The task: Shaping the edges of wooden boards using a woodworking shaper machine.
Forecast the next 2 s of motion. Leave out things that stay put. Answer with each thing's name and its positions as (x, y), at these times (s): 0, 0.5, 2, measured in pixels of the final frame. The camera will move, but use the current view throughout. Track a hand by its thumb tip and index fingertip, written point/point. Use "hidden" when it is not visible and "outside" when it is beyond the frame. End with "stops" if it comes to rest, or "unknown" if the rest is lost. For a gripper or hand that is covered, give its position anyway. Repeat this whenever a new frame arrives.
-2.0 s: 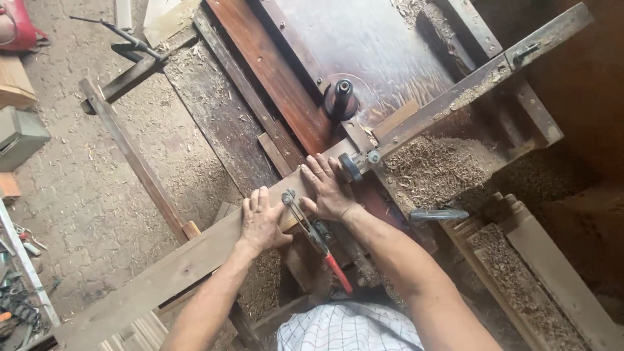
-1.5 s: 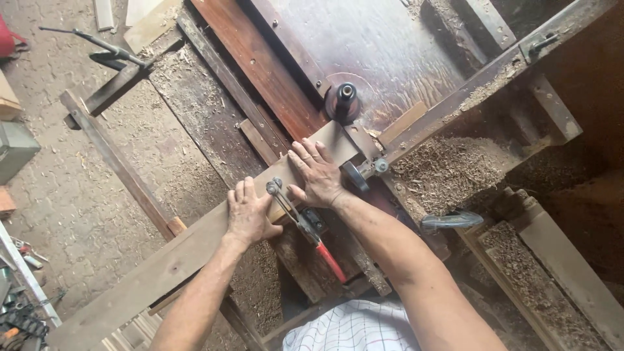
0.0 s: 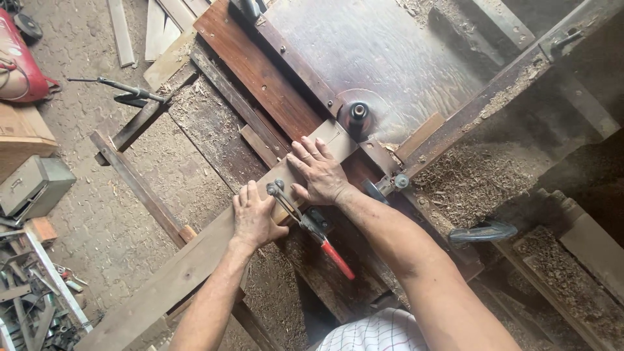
long pale wooden board: (210, 246) (200, 245) (149, 211)
reddish wooden sliding jig with toggle clamp: (291, 213) (285, 205) (248, 162)
left hand: (285, 230)/(276, 194) (281, 226)/(271, 192) (242, 183)/(229, 149)
right hand: (294, 187)/(291, 154) (291, 181)/(288, 147) (274, 198)/(277, 199)

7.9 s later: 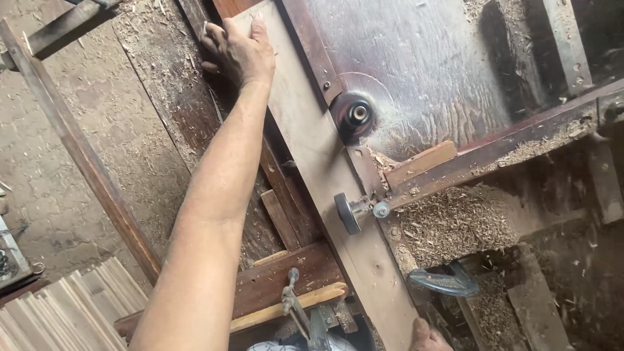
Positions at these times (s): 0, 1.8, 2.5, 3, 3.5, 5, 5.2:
long pale wooden board: (327, 175) (317, 156) (308, 124) (292, 104) (292, 97) (274, 69) (270, 58)
left hand: (258, 21)/(234, 22) (270, 61)/(253, 78) (241, 3)/(207, 6) (251, 20)/(219, 24) (321, 164)/(294, 170) (284, 96)/(266, 110) (310, 151)/(285, 160)

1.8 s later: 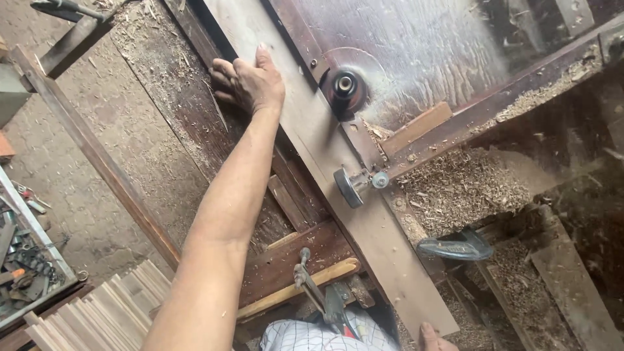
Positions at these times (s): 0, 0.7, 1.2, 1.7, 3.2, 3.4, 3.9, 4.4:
long pale wooden board: (317, 137) (305, 106) (286, 87) (283, 78) (260, 52) (255, 41) (266, 59) (262, 44)
left hand: (257, 45)/(245, 67) outside/(193, 2) (236, 8)/(206, 18) (319, 142)/(295, 153) (274, 78)/(260, 96) (306, 130)/(285, 143) (298, 117)/(281, 129) (279, 83)/(260, 96)

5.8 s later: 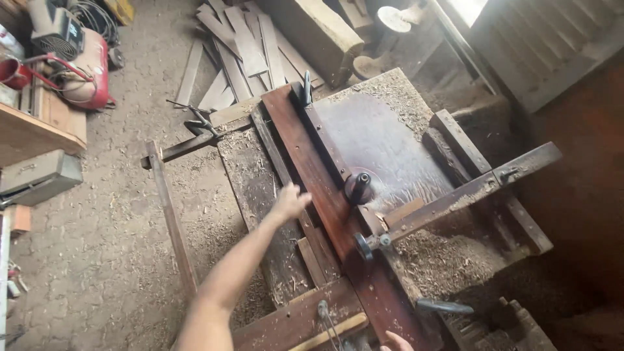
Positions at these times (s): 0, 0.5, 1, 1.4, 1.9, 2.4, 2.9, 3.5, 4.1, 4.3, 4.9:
long pale wooden board: (497, 341) (497, 341) (497, 341) (497, 341) outside outside outside outside outside outside outside
reddish wooden sliding jig with toggle clamp: (322, 322) (328, 349) outside stops
left hand: (306, 196)/(295, 192) (297, 347)/(279, 341) (297, 350)/(280, 340) outside outside outside outside outside outside outside unknown

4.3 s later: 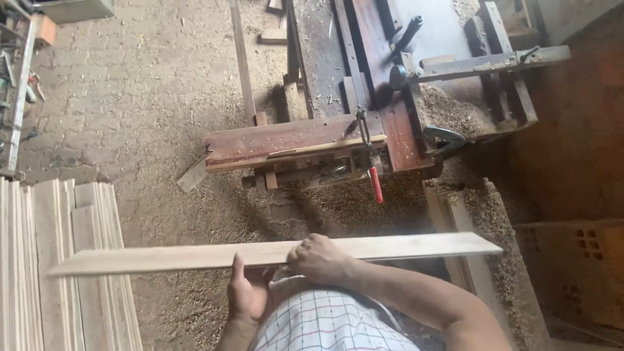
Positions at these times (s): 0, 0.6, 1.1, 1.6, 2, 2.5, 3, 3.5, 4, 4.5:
long pale wooden board: (278, 253) (208, 160) (144, 72) (236, 122) (124, 147) (225, 143) (260, 133) (257, 139) (259, 142) (263, 141)
right hand: (298, 265)/(307, 257) (373, 192)/(383, 175) (402, 168)/(391, 155) (397, 163)/(383, 155) (384, 153)/(378, 153) (402, 164)/(416, 150) (365, 117)/(375, 98) (367, 123)/(374, 106) (368, 188)/(382, 186) (370, 165)/(375, 170)

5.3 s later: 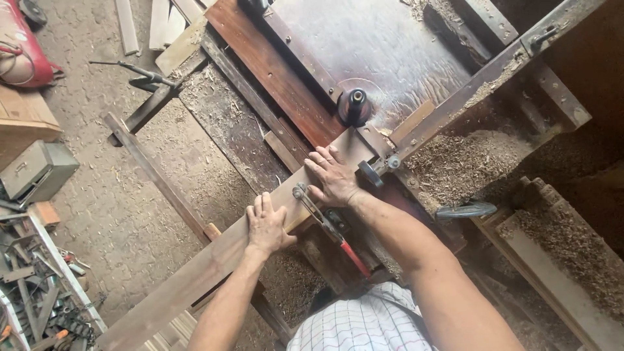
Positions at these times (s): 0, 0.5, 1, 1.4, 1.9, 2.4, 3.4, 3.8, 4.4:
long pale wooden board: (229, 249) (227, 224) (224, 220) (222, 216) (222, 213) (220, 211) (202, 206) (178, 199) (161, 192)
reddish wooden sliding jig with toggle clamp: (312, 213) (301, 198) (298, 193) (295, 189) (293, 185) (291, 182) (281, 173) (266, 155) (254, 139)
left hand: (296, 239)/(284, 214) (289, 226)/(276, 203) (285, 222)/(273, 197) (281, 219)/(271, 196) (281, 215)/(270, 192) (278, 213)/(267, 189) (266, 202)/(255, 179) (256, 185)/(241, 164) (242, 168)/(228, 146)
right hand: (310, 188)/(308, 158) (303, 175)/(302, 148) (299, 171)/(299, 145) (298, 168)/(297, 141) (295, 164)/(295, 139) (293, 161)/(292, 137) (280, 152)/(281, 125) (266, 133)/(263, 112) (272, 163)/(275, 155)

